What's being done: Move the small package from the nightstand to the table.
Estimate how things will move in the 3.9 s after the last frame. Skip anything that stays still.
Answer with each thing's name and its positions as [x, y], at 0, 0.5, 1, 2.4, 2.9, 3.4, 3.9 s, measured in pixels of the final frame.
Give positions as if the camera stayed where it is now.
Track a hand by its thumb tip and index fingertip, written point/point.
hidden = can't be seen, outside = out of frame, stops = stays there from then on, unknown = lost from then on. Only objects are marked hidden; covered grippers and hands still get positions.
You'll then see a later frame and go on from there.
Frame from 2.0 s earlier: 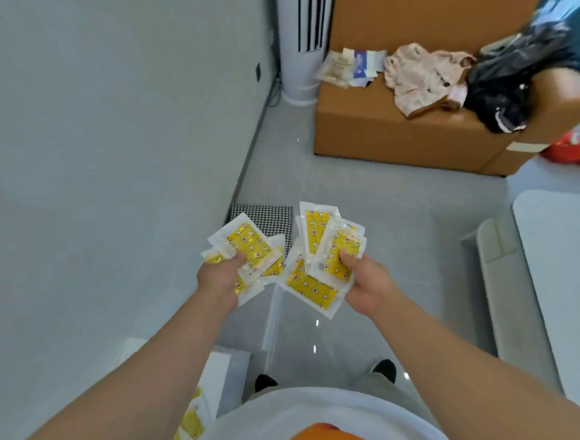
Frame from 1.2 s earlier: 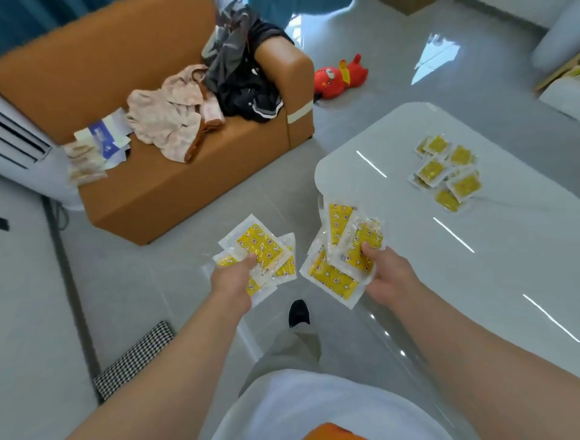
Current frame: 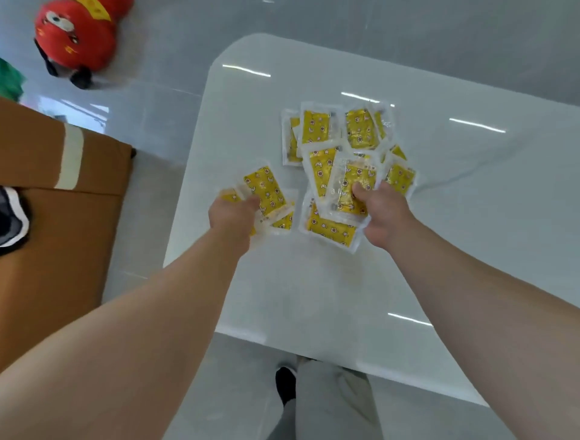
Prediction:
small bunch of yellow packets: [263, 200] [289, 195] [276, 213] hidden hidden hidden hidden
left hand: [260, 193]/[245, 198] [295, 193]/[275, 207] [238, 290]/[225, 284] outside outside outside outside
right hand: [348, 183]/[356, 182] [362, 192]/[378, 193] [330, 236]/[343, 231] outside outside outside outside

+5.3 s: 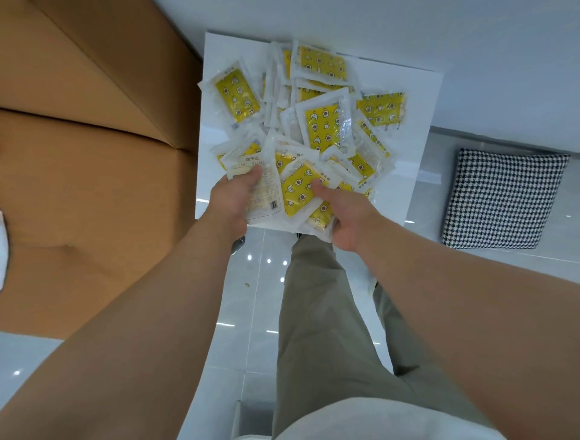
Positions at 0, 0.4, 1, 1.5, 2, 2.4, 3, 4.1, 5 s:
bunch of packets with one face down: [252, 177] [249, 175] [570, 124] hidden outside outside outside outside outside
fanned bunch of yellow packets: [308, 191] [336, 192] outside hidden outside outside outside outside outside
right hand: [305, 183]/[314, 185] [342, 184]/[345, 176] unknown

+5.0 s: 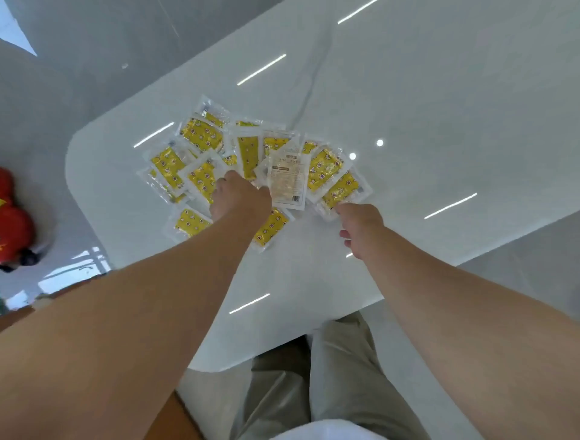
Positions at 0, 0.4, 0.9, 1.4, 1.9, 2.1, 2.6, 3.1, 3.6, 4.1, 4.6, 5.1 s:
left hand: [264, 187]/[234, 179] [218, 339]/[218, 323] outside outside outside outside outside outside outside outside outside outside
right hand: [337, 211]/[339, 215] [274, 284]/[274, 285] outside outside outside outside outside outside outside outside outside outside

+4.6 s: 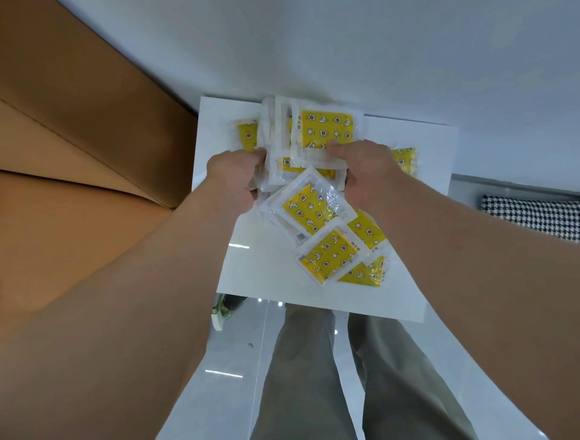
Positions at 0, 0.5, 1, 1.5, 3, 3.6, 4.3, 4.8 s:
single yellow packet: [247, 136] [244, 140] [235, 133] [193, 176] hidden hidden outside outside
thick stack of yellow packets: [311, 142] [310, 149] [318, 140] [394, 201] hidden outside outside outside
left hand: [273, 152]/[255, 154] [262, 158]/[259, 157] [256, 154]/[255, 144] [241, 230]/[241, 194] unknown
right hand: [312, 140]/[339, 144] [324, 163]/[336, 151] [339, 159]/[342, 140] [475, 256]/[460, 194] unknown

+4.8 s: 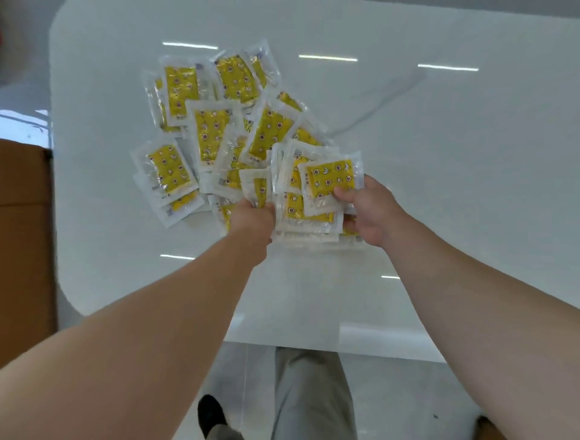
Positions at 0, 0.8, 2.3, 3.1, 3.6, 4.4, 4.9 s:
single yellow packet: [258, 190] [249, 198] hidden hidden hidden hidden hidden
thick stack of yellow packets: [315, 192] [301, 189] hidden hidden hidden hidden hidden
left hand: [271, 204]/[270, 196] [247, 223]/[242, 223] outside outside outside outside outside
right hand: [330, 193]/[333, 182] [300, 185]/[305, 144] outside outside outside outside outside

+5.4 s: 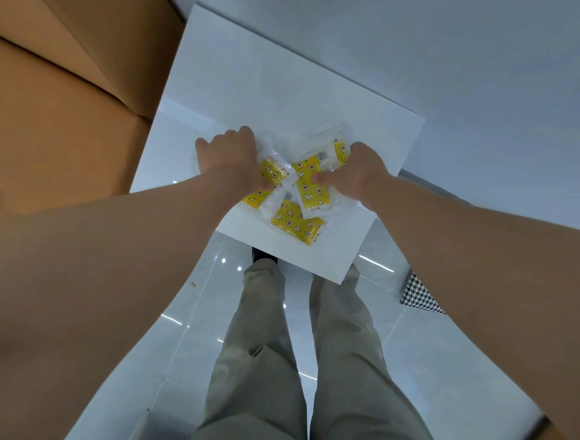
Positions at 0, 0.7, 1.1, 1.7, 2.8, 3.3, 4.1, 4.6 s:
loose handful of yellow packets: [258, 179] [229, 189] [283, 235] hidden outside outside outside outside
stacked handful of yellow packets: [322, 171] [405, 181] [566, 306] outside outside outside outside outside
left hand: [273, 185]/[243, 151] [274, 154]/[217, 168] unknown
right hand: [310, 174]/[342, 158] [393, 169]/[408, 169] outside unknown

